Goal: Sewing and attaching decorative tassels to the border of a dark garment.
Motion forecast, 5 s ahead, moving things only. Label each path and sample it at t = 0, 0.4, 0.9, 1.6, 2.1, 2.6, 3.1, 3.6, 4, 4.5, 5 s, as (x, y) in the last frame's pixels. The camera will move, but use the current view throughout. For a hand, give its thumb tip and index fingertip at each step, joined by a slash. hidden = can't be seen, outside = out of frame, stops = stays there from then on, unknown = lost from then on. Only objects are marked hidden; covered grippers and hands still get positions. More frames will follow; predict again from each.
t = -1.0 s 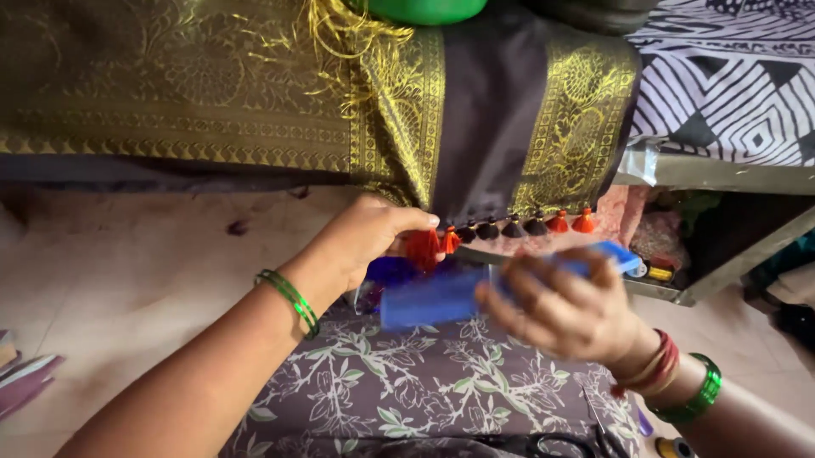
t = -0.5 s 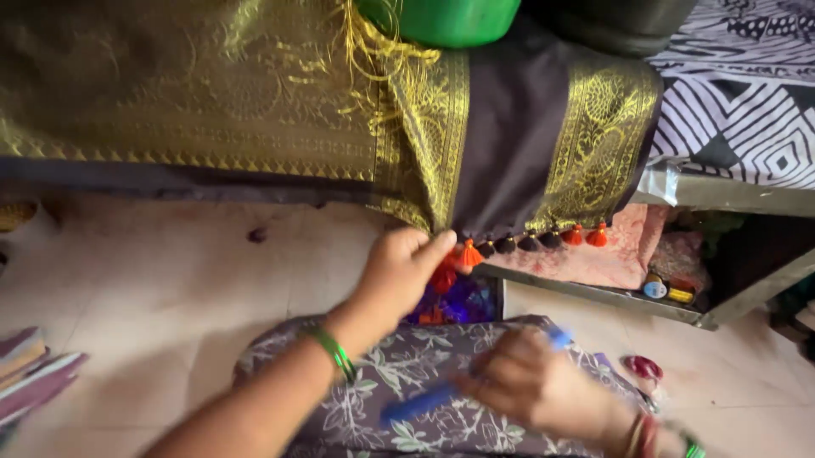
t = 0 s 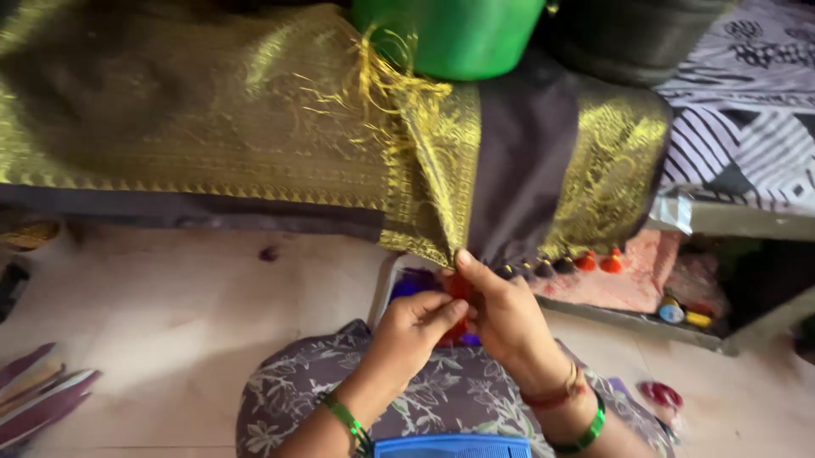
red thread tassel: (456, 305) (466, 293) (465, 299) (459, 303) (474, 303) (471, 294) (463, 291) (465, 295) (467, 298) (468, 297) (462, 299)
gold thread strand: hidden hidden hidden (374, 124) (471, 312) (520, 306) (552, 305) (455, 292) (477, 331) (519, 344) (505, 297)
left hand: (459, 300)/(469, 302) (471, 275)/(466, 288) (468, 279)/(469, 289) (471, 278)/(472, 286) (474, 280)/(484, 292) (464, 279)/(476, 285) (452, 273)/(462, 281) (463, 290)/(475, 290) (460, 279)/(469, 290) (457, 276)/(468, 285) (462, 279)/(467, 292)
right hand: (477, 257)/(463, 276) (475, 291)/(470, 292) (475, 292)/(461, 308) (387, 135)/(380, 120) (498, 337)/(487, 320) (590, 339)/(576, 324) (763, 368)/(751, 362) (481, 345)/(465, 302) (508, 364)/(500, 326) (595, 362)/(588, 330) (553, 324)/(545, 306)

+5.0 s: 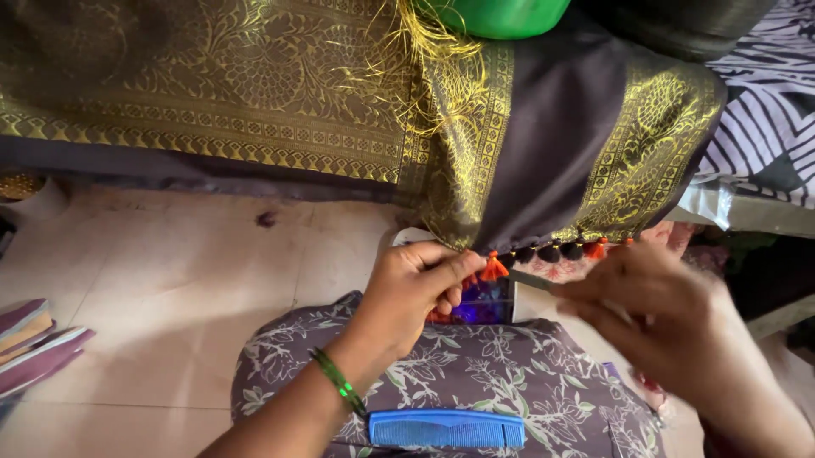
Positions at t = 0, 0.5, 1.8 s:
red thread tassel: (471, 279) (460, 268) (453, 269)
gold thread strand: (520, 280) (450, 250) (453, 250)
left hand: (473, 258)/(477, 271) (468, 269)/(472, 272) (458, 266)/(451, 260)
right hand: (570, 313)/(563, 292) (457, 246)/(437, 232) (459, 255)/(438, 236)

